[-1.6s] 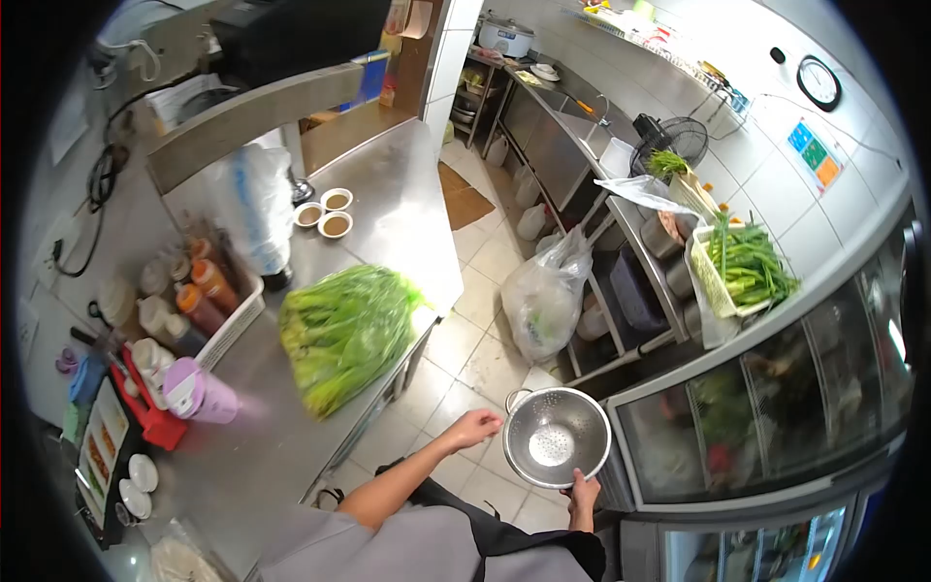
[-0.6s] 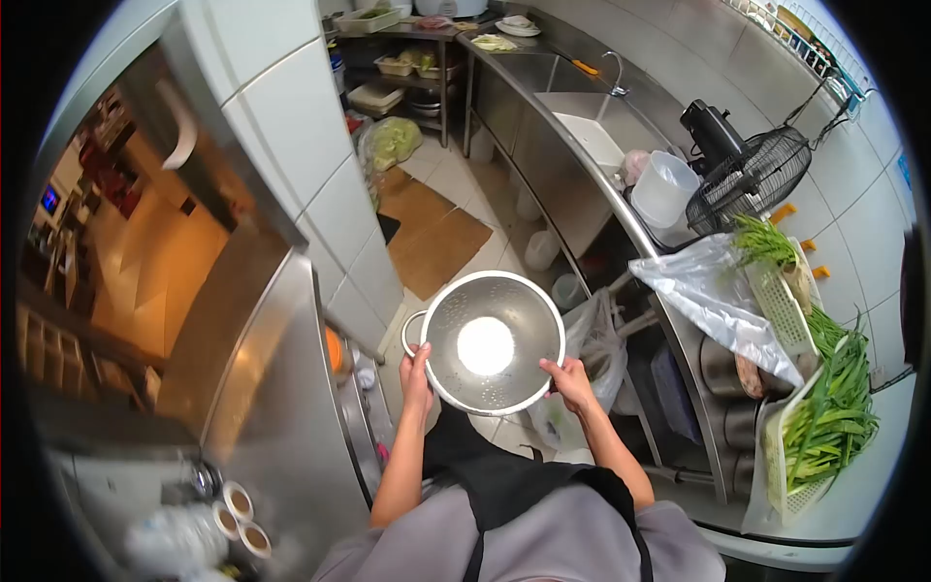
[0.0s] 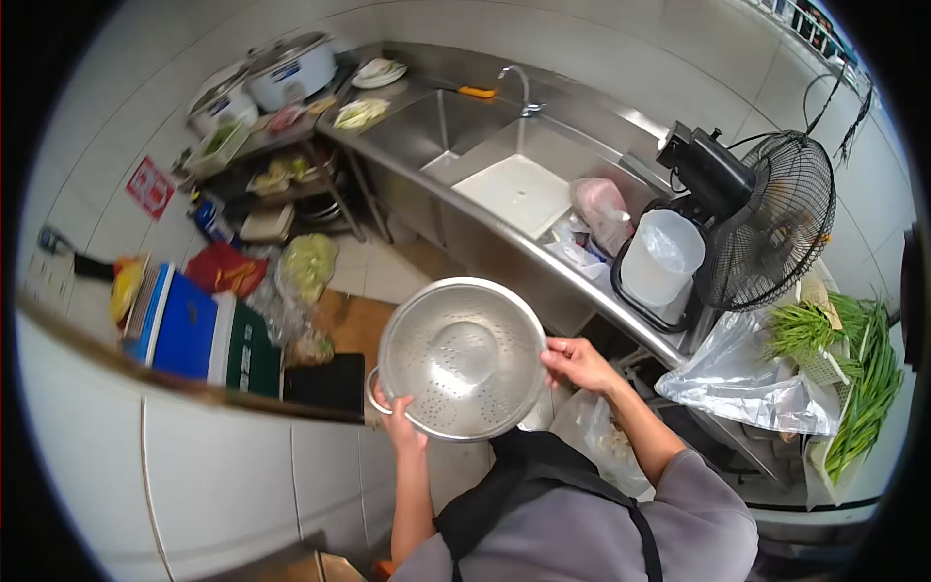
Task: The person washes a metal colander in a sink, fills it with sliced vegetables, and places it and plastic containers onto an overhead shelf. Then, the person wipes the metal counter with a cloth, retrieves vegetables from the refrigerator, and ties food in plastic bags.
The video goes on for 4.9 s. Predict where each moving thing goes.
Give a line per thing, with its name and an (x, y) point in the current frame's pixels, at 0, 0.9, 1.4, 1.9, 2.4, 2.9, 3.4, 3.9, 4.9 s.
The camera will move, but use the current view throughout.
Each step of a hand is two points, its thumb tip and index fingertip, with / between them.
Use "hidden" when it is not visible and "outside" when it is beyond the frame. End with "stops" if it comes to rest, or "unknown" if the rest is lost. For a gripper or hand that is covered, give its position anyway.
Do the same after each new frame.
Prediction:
metal colander: (463, 358) (399, 153) (430, 131) (438, 130) (437, 117) (462, 116) (467, 122) (540, 137) (460, 89)
clear plastic bag of raw meat: (601, 211) (601, 211) (601, 211) (595, 198) (588, 160) (573, 208) (581, 234) stops
left hand: (409, 398)/(385, 372) (352, 151)/(349, 140) (390, 124)/(388, 116) (403, 119)/(399, 112) (401, 108)/(396, 102) (428, 104)/(425, 98) (435, 106)/(432, 102) (516, 128)/(515, 125) (434, 91)/(434, 86)
right hand: (542, 354)/(531, 350) (660, 246)/(666, 252) (583, 201)/(590, 204) (604, 210)/(614, 211) (619, 164)/(622, 165) (600, 223)/(601, 226) (594, 236)/(611, 241) (607, 262)/(615, 262) (457, 97)/(457, 83)

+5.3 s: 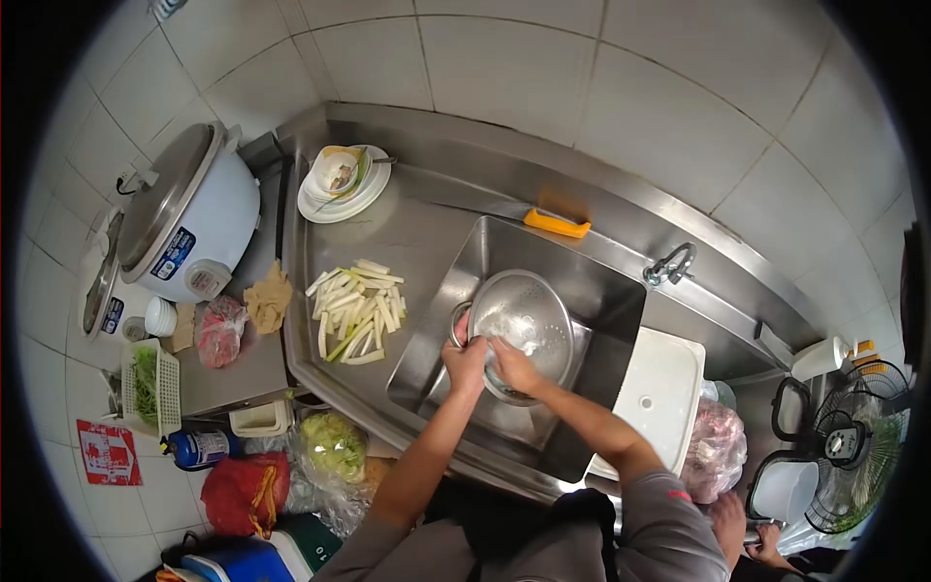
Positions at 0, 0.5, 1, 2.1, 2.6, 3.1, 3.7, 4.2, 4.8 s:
metal colander: (521, 333) (511, 342) (532, 340) (527, 359) (519, 381) (519, 354) (499, 364) (493, 338) (534, 352)
blue-green sponge: (542, 363) (515, 358) (506, 357) (485, 343) (567, 303) (496, 351) (511, 311) (551, 347) hidden
left hand: (483, 342)/(473, 310) (474, 335)/(474, 310) (492, 337)/(494, 308) (495, 322)/(489, 301) (491, 329)/(497, 335) (477, 321)/(490, 324) (480, 314)/(483, 326) (463, 300)/(473, 308) (538, 331)/(532, 325)
right hand: (496, 361)/(489, 338) (532, 364)/(522, 356) (514, 357)/(514, 341) (475, 383)/(499, 350) (543, 322)/(576, 307) (475, 376)/(485, 363) (506, 317)/(517, 318) (554, 355)/(574, 352) (706, 295)/(717, 285)

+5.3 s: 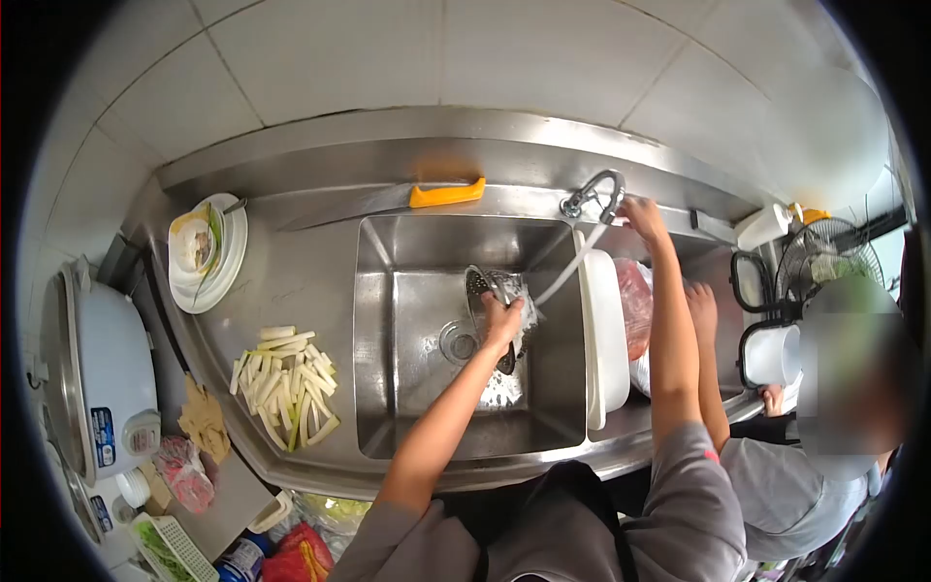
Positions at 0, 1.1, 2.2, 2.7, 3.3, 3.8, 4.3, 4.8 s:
metal colander: (495, 314) (514, 305) (506, 302) (476, 320) (508, 333) (512, 298) (517, 330) (507, 319)
left hand: (520, 298)/(497, 293) (555, 304)/(547, 286) (471, 323)/(476, 330) (426, 315)/(434, 294) (557, 296)/(565, 269) (468, 314)/(456, 297) (472, 319)/(471, 309) (475, 287)/(488, 269)
right hand: (620, 207)/(614, 204) (544, 291)/(544, 293) (559, 283)/(560, 289) (533, 281)/(532, 277) (564, 340)/(562, 349) (556, 287)/(557, 286) (576, 327)/(576, 336) (551, 238)/(540, 241)

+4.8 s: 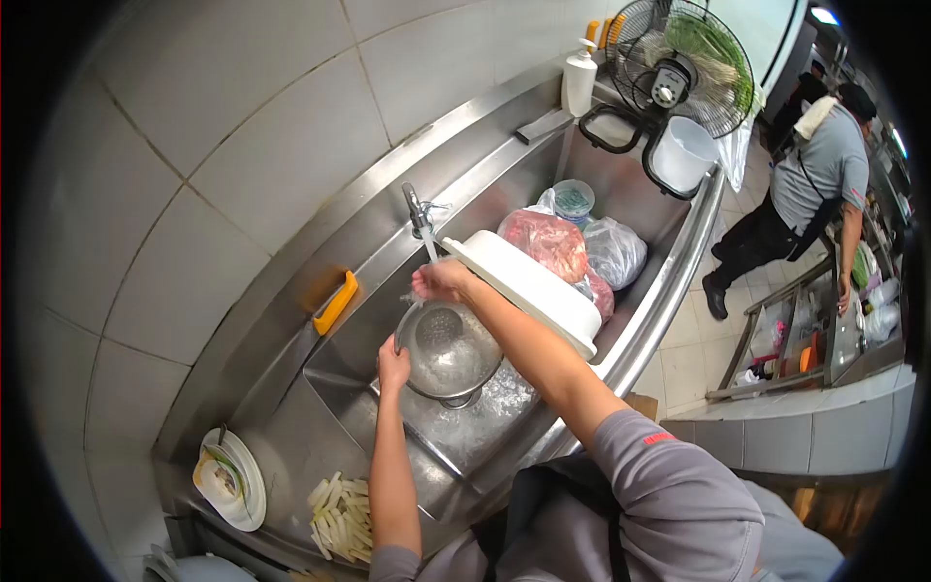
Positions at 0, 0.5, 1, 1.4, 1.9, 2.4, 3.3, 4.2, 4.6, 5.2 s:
metal colander: (448, 346) (452, 331) (454, 316) (457, 317) (449, 307) (452, 307) (460, 306) (436, 339) (440, 347) (446, 320)
white plastic container lid: (518, 300) (518, 300) (518, 300) (516, 300) (537, 280) (566, 252) (561, 245) (549, 256) (547, 261) (604, 210)
white rectangular plastic container: (534, 284) (534, 284) (534, 284) (514, 269) (540, 248) (570, 256) (564, 250) (552, 259) (549, 264) (604, 216)
left hand: (406, 347)/(403, 327) (415, 314)/(429, 295) (434, 284)/(433, 281) (435, 288)/(456, 273) (426, 279)/(443, 267) (437, 277)/(447, 268) (440, 278)/(454, 268) (399, 344)/(392, 317) (405, 349)/(397, 323) (408, 318)/(413, 290)
right hand: (420, 266)/(415, 276) (422, 208)/(418, 224) (430, 247)/(419, 252) (486, 266)/(487, 266) (557, 280)/(559, 240) (615, 220)/(620, 213) (557, 257)/(569, 231) (496, 243)/(497, 225) (580, 224)/(597, 221) (666, 183)/(681, 197)

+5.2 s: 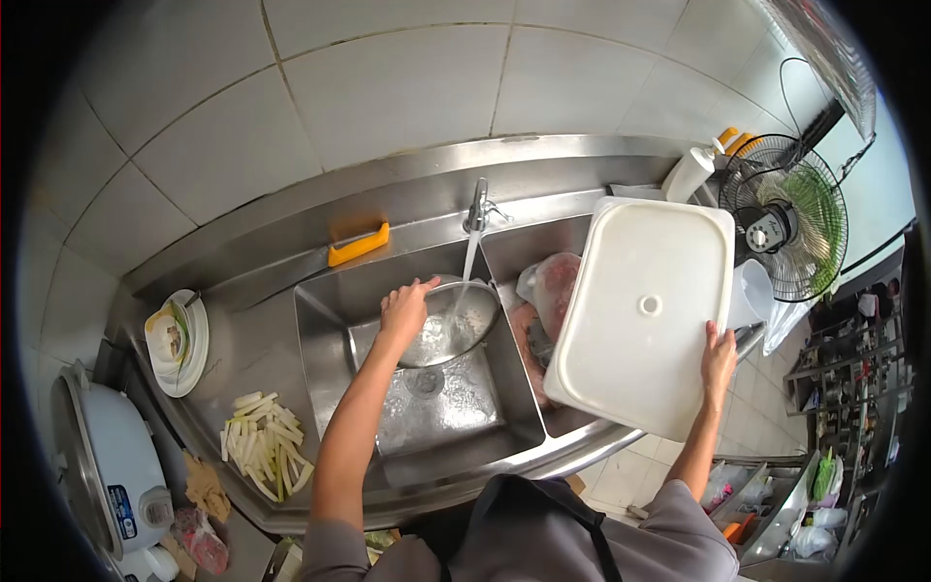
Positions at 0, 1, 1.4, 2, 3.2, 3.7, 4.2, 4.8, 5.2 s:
metal colander: (448, 323) (452, 325) (455, 326) (450, 325) (454, 331) (453, 345) (449, 334) stops
white plastic container lid: (644, 310) (591, 318) (597, 315) (597, 315) (603, 280) (591, 307) (579, 333) (588, 315) (583, 316)
white rectangular plastic container: (642, 317) (591, 323) (588, 308) (588, 308) (604, 281) (591, 309) (578, 335) (588, 319) (583, 319)
left hand: (416, 301)/(435, 279) (429, 294)/(445, 278) (440, 297)/(455, 285) (426, 300)/(433, 283) (432, 308)/(444, 287) (427, 323)/(439, 298) (425, 311)/(439, 288) (421, 315)/(436, 290) (417, 320)/(432, 293)
right hand: (712, 321)/(717, 340) (606, 371)/(640, 374) (496, 271)/(486, 277) (499, 211)/(498, 209) (555, 327)/(572, 304) (606, 362)/(648, 360) (591, 363)/(631, 367) (669, 281)/(686, 279) (654, 301)/(675, 299)

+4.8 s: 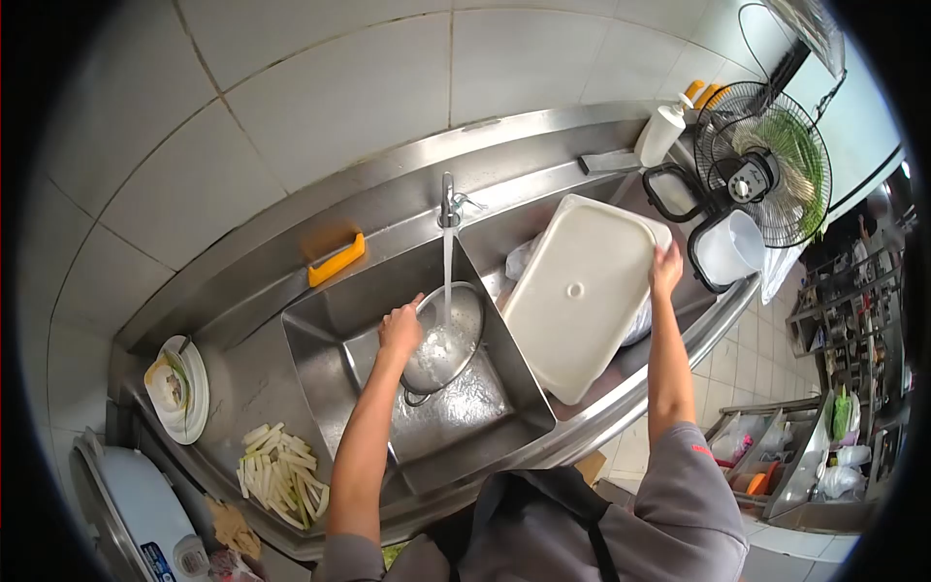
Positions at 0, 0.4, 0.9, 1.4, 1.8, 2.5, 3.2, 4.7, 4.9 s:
metal colander: (442, 338) (439, 341) (442, 335) (437, 340) (419, 343) (434, 340) (446, 337) (427, 321) (404, 340)
white plastic container lid: (579, 292) (574, 293) (586, 280) (541, 305) (569, 294) (591, 260) (565, 268) stops
white rectangular plastic container: (579, 297) (574, 298) (577, 283) (548, 309) stops
left hand: (409, 321)/(419, 293) (406, 326)/(417, 296) (411, 321)/(421, 291) (408, 328)/(418, 303) (390, 335)/(398, 308) (402, 331)/(408, 302) (430, 302)/(431, 296) (416, 308)/(424, 289) (380, 336)/(390, 304)
right hand: (656, 245)/(673, 240) (644, 268)/(665, 262) (599, 193)/(601, 175) (542, 339)/(534, 317) (550, 321)/(563, 281) (586, 267)/(593, 270) (432, 298)/(430, 284) (470, 178)/(477, 169) (460, 253)/(455, 229)

